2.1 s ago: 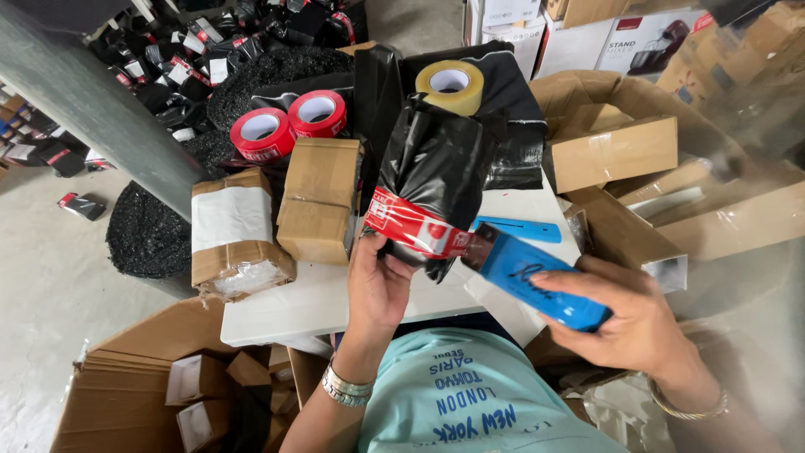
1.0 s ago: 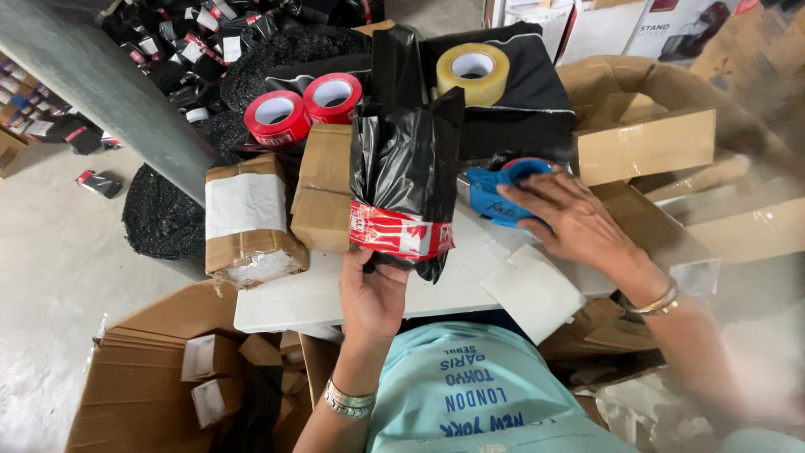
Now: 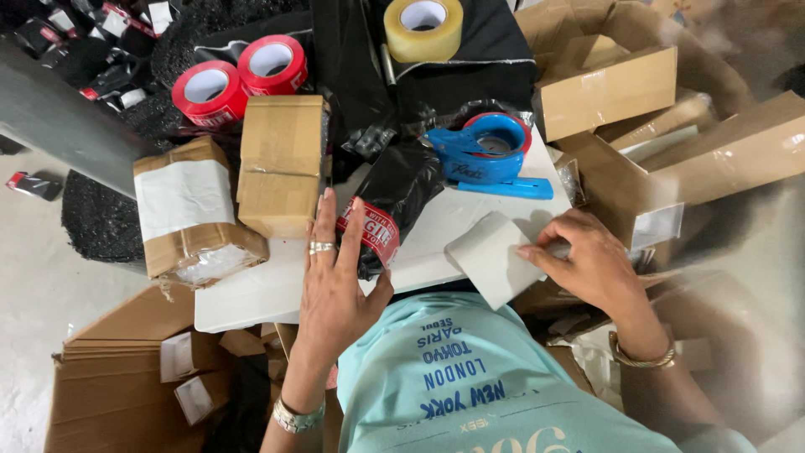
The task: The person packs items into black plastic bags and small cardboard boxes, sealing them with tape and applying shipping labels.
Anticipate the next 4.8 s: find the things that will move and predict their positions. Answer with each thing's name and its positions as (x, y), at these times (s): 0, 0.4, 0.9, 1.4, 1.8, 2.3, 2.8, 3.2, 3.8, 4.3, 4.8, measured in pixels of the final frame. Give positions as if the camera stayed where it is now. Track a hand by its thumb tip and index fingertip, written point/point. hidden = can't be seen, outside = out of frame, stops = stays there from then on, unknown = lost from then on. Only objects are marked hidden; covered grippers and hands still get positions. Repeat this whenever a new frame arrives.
white shipping label with barcode: (496, 258) (503, 276) (481, 223) (447, 189) (490, 175) (493, 186) (515, 183) (534, 198) (491, 222) (498, 236) (500, 232)
white label backing paper: hidden hidden hidden hidden hidden hidden hidden hidden (583, 173) (558, 219) (550, 212)
left hand: (383, 272)/(360, 197) (426, 289)/(443, 252) (439, 252)/(454, 254) (457, 217)/(456, 210) (476, 241)/(480, 227) (476, 243)/(478, 231) (474, 253)/(484, 227) (478, 247)/(481, 233) (423, 226)/(433, 235) (423, 221)/(436, 223) (424, 219)/(436, 221)
right hand: (525, 252)/(547, 240) (527, 256)/(536, 244) (529, 236)/(538, 224) (472, 265)/(480, 246) (490, 244)/(494, 244) (493, 245)/(494, 243) (495, 239)/(498, 238) (499, 243)/(500, 238) (651, 161)/(661, 161) (629, 196)/(619, 191) (627, 193)/(620, 188)

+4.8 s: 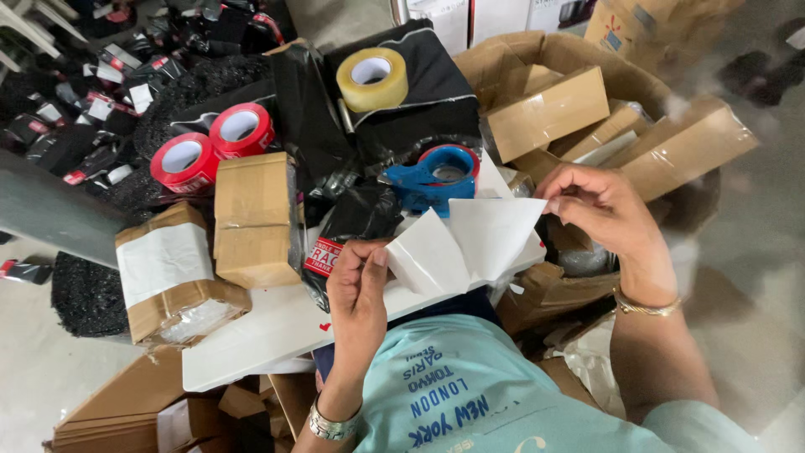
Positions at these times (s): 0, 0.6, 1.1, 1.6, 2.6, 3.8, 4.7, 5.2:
white shipping label with barcode: (428, 255) (423, 256) (411, 244) (418, 268) (401, 251) (404, 290) (412, 299) (412, 305)
white label backing paper: (497, 233) (476, 240) hidden hidden hidden hidden hidden hidden
left hand: (379, 253)/(391, 253) (372, 240)/(387, 245) (359, 258)/(375, 262) (367, 297)/(386, 259) (354, 262)/(337, 248) (374, 296)/(321, 231) (399, 295)/(371, 229) (415, 299)/(409, 285)
right hand: (558, 207)/(552, 204) (514, 264)/(476, 215) (452, 265)/(453, 248) (449, 257)/(447, 258) (457, 294)/(439, 250) (436, 288)/(408, 211) (429, 285)/(428, 279) (431, 291)/(429, 288)

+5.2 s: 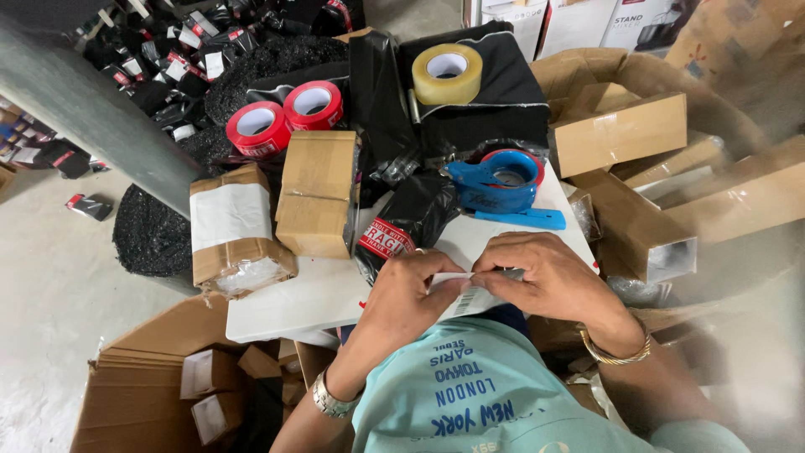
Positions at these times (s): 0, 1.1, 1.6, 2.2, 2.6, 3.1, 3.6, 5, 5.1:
white shipping label with barcode: (463, 294) (479, 277) (485, 274) (481, 279) (489, 277) (509, 260) (512, 257) (557, 266) (556, 266)
left hand: (469, 289)/(463, 275) (431, 285)/(426, 293) (433, 283)/(428, 293) (427, 280)/(423, 291) (433, 281)/(431, 290) (456, 262)/(453, 270) (461, 269)/(456, 261) (538, 287)/(541, 273) (539, 286)/(542, 271)
right hand: (484, 284)/(482, 281) (556, 275)/(538, 256) (564, 257)/(554, 247) (578, 263)/(570, 259) (586, 249)/(575, 250) (600, 237)/(593, 234) (586, 231)/(580, 231) (573, 240)/(569, 248) (576, 239)/(572, 247)

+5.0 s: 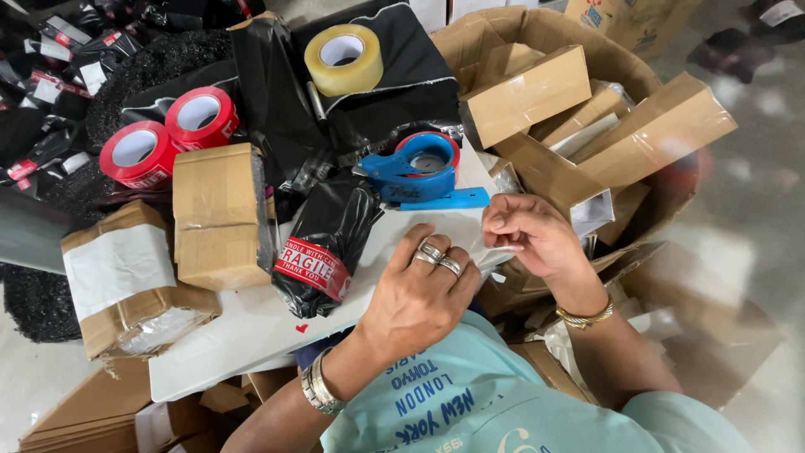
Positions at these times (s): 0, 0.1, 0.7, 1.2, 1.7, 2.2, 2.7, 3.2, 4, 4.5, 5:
white shipping label with barcode: (484, 255) (484, 255) (451, 251) (421, 231) (423, 226) (424, 225) (421, 235) (426, 241) (396, 295) (401, 286) (445, 288)
left hand: (464, 286)/(464, 270) (464, 285)/(464, 269) (430, 217)/(418, 216) (419, 208)/(410, 205) (418, 208)/(410, 205) (418, 207)/(410, 205) (417, 205)/(408, 203) (417, 207)/(410, 206) (396, 249)/(394, 245) (403, 246)/(398, 240) (441, 259)/(410, 240)
right hand: (499, 222)/(497, 230) (503, 220)/(501, 229) (552, 184)/(549, 184) (433, 270)/(415, 263) (426, 281)/(405, 273) (432, 292)/(400, 270) (439, 305)/(406, 282) (460, 299)/(449, 290) (462, 249)/(451, 249) (467, 250)/(461, 253) (465, 271)/(462, 265)

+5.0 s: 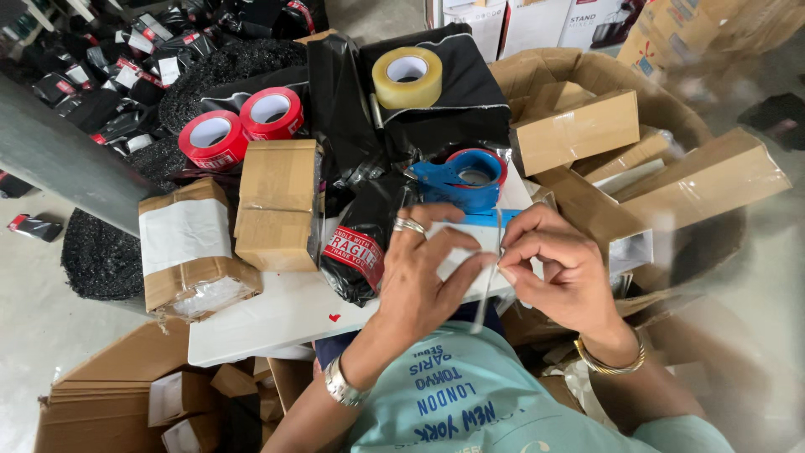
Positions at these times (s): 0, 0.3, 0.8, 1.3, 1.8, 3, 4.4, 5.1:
black plastic parcel with red fragile tape: (365, 235) (365, 235) (365, 235) (365, 235) (365, 235) (386, 253) (356, 279) outside
white shipping label with barcode: (488, 283) (489, 287) (462, 234) (422, 226) (408, 233) (413, 244) (364, 257) hidden
white label backing paper: hidden hidden (531, 224) (450, 277) (427, 283) (636, 149) hidden hidden
left hand: (489, 255)/(464, 234) (477, 271)/(470, 265) (405, 238)/(410, 243) (360, 187)/(375, 188) (380, 201)/(374, 197) (414, 299)/(403, 236) (376, 307)/(319, 257) outside
right hand: (506, 272)/(505, 266) (497, 271)/(498, 268) (585, 218)/(569, 213) (505, 286)/(498, 282) (463, 299)/(458, 293) (426, 247)/(425, 156) (385, 220)/(379, 199) (399, 207)/(387, 202)

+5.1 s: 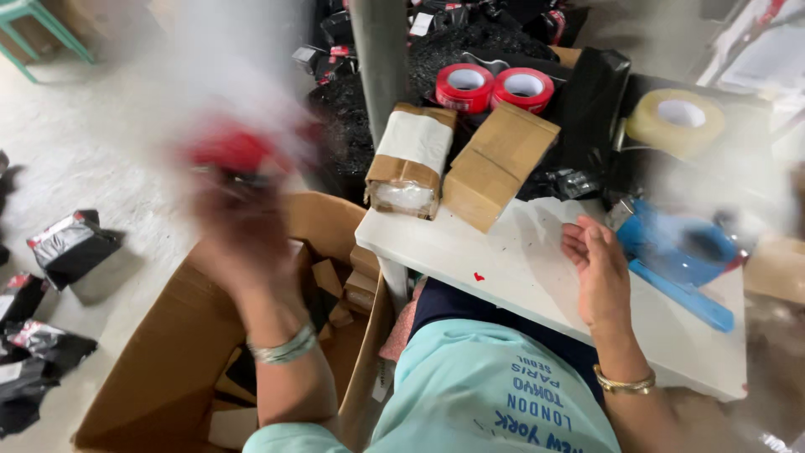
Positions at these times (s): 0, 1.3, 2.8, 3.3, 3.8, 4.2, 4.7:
small taped brown cardboard box: (499, 165) (571, 224) (563, 210) stops
white shipping label sheet: hidden hidden (564, 231) (559, 232) (560, 230) (557, 237) (593, 281)
left hand: (231, 174)/(239, 155) (528, 221)/(554, 170) (558, 182)/(565, 146) (558, 183)/(565, 148) (563, 179)/(570, 145) (563, 187)/(573, 148) (556, 183)/(570, 152)
right hand: (594, 229)/(579, 218) (594, 258)/(606, 210) (607, 233)/(625, 208) (587, 236)/(602, 236) (587, 234)/(589, 240) (589, 241)/(590, 257) (617, 250)/(609, 263)

